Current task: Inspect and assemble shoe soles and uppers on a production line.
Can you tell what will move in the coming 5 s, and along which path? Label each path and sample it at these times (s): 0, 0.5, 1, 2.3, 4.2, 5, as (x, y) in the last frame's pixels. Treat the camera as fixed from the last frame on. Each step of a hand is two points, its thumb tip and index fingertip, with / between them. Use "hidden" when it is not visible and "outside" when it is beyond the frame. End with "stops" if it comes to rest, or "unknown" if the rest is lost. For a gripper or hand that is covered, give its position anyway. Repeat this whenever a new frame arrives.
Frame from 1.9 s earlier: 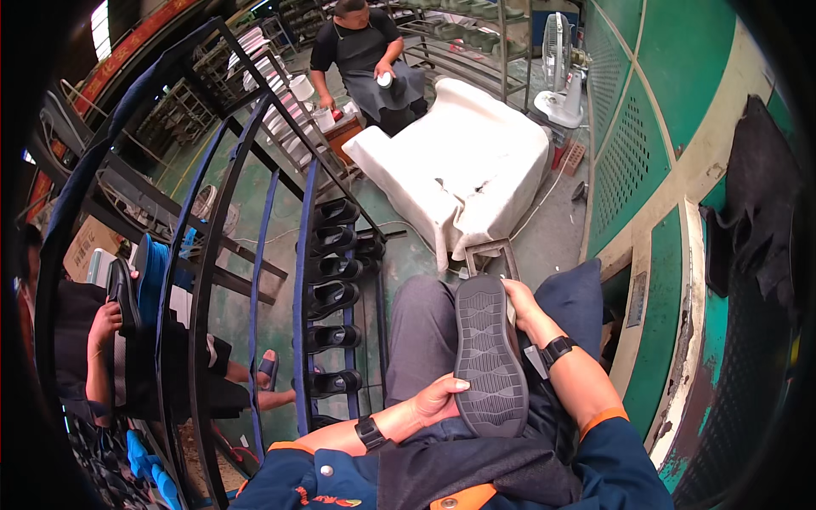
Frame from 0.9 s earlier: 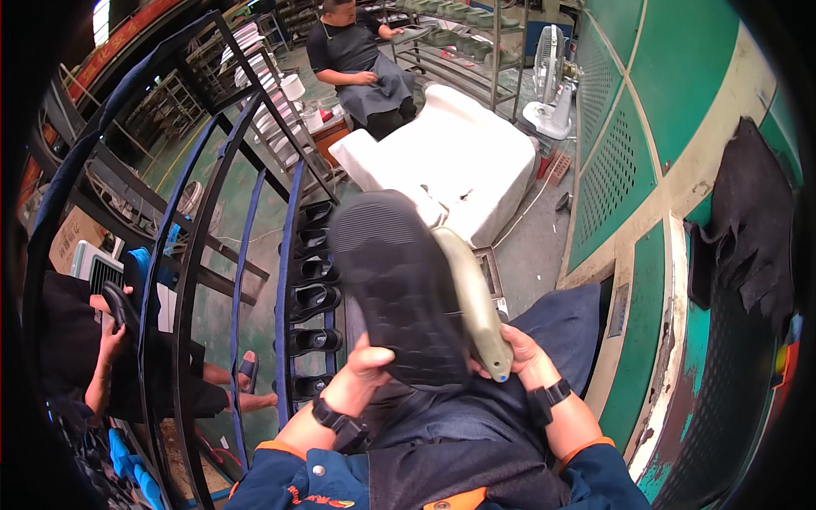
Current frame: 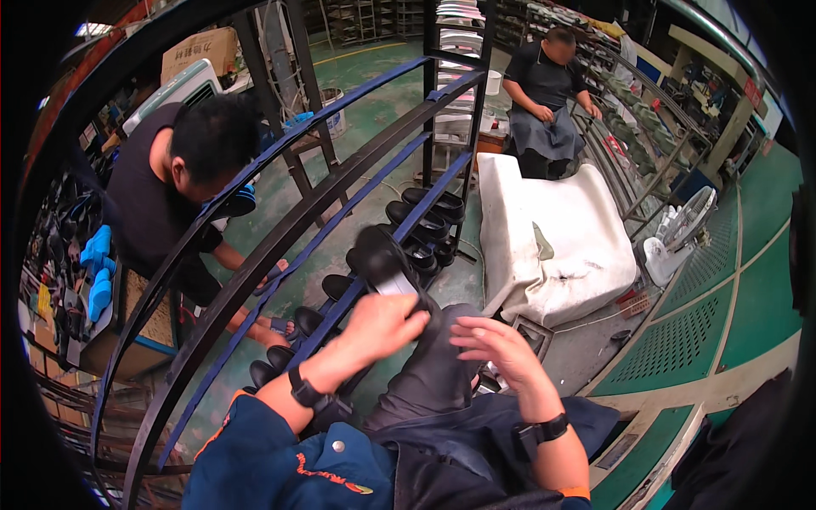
black shoe with treaded sole: (388, 266) (338, 234) (357, 239) hidden hidden hidden
left hand: (426, 318)/(408, 316) (390, 253)/(371, 248) (502, 220)/(498, 200) (401, 109)/(420, 85) (402, 114)/(421, 91) (419, 120)/(434, 93)
right hand: (479, 330)/(461, 320) (584, 378)/(569, 369) (590, 411)/(578, 404) (628, 429)/(630, 423) (614, 433)/(616, 421) (619, 439)/(621, 427)

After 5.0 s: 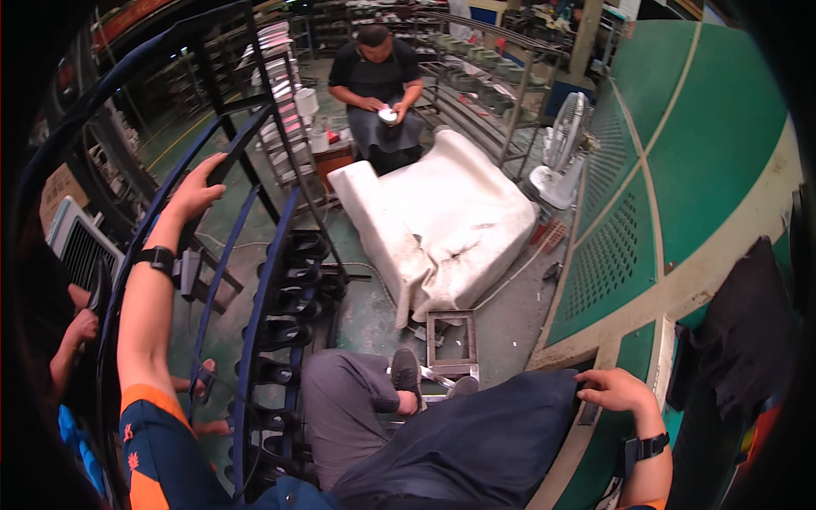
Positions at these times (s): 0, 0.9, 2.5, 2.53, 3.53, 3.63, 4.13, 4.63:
left hand: (220, 190)/(226, 154) (222, 188)/(227, 152) (210, 189)/(215, 155) (209, 189)/(215, 154) (247, 179)/(259, 146) (284, 168)/(299, 136) (241, 164)/(257, 130) (205, 185)/(216, 151)
right hand: (581, 399)/(580, 383) (587, 394)/(587, 361) (582, 391)/(579, 372) (582, 394)/(579, 374) (573, 393)/(571, 372) stops

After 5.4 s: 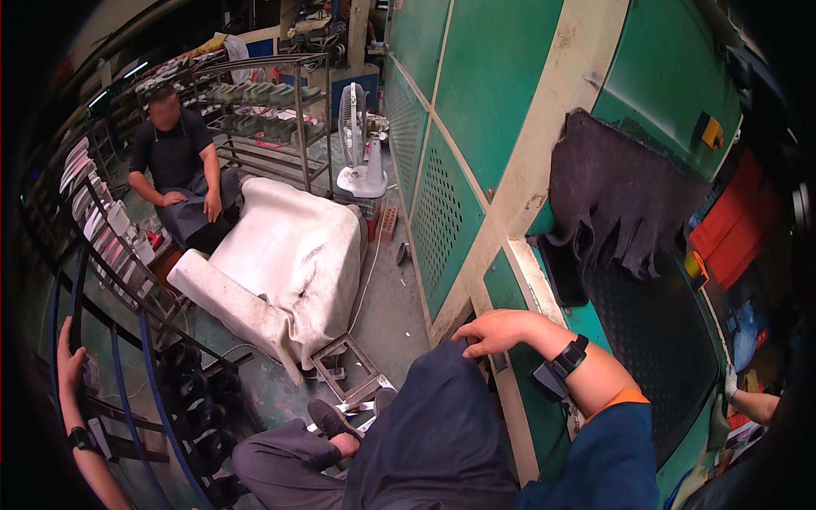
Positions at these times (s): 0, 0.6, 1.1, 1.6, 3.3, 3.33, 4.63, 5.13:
left hand: (73, 361)/(65, 321) (69, 367)/(60, 327) (71, 352)/(63, 323) (62, 373)/(54, 338) (82, 351)/(68, 318) (82, 352)/(68, 318) (79, 356)/(64, 319) (77, 358)/(63, 322)
right hand: (463, 357)/(452, 339) (461, 362)/(449, 343) (458, 359)/(445, 340) (448, 363)/(436, 346) (473, 344)/(458, 333) (474, 344)/(459, 333) (470, 350)/(460, 336) (475, 354)/(462, 334)

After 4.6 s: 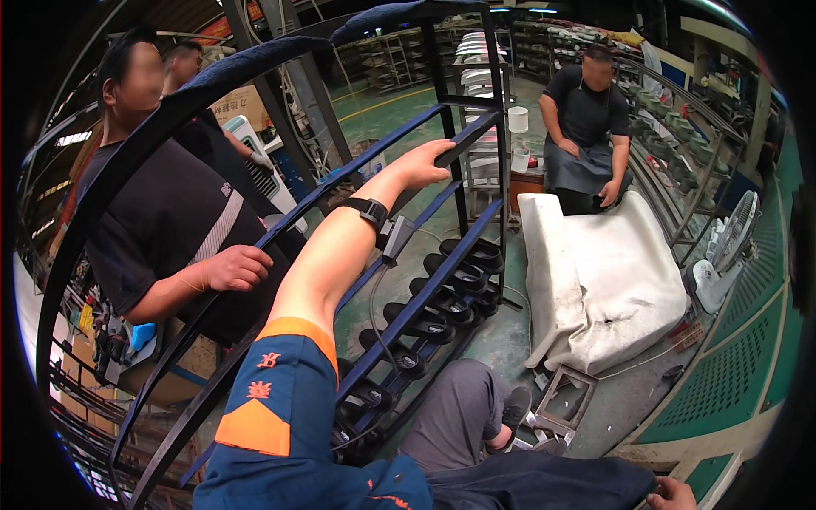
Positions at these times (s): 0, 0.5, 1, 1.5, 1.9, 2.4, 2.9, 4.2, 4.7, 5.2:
right hand: (651, 497)/(658, 483) (647, 503)/(659, 483) (646, 505)/(658, 485) (646, 505)/(658, 485) (644, 505)/(657, 486) (645, 505)/(657, 485) (644, 505)/(656, 485) (644, 498)/(654, 481) (687, 473)/(730, 429) (643, 497)/(655, 476)

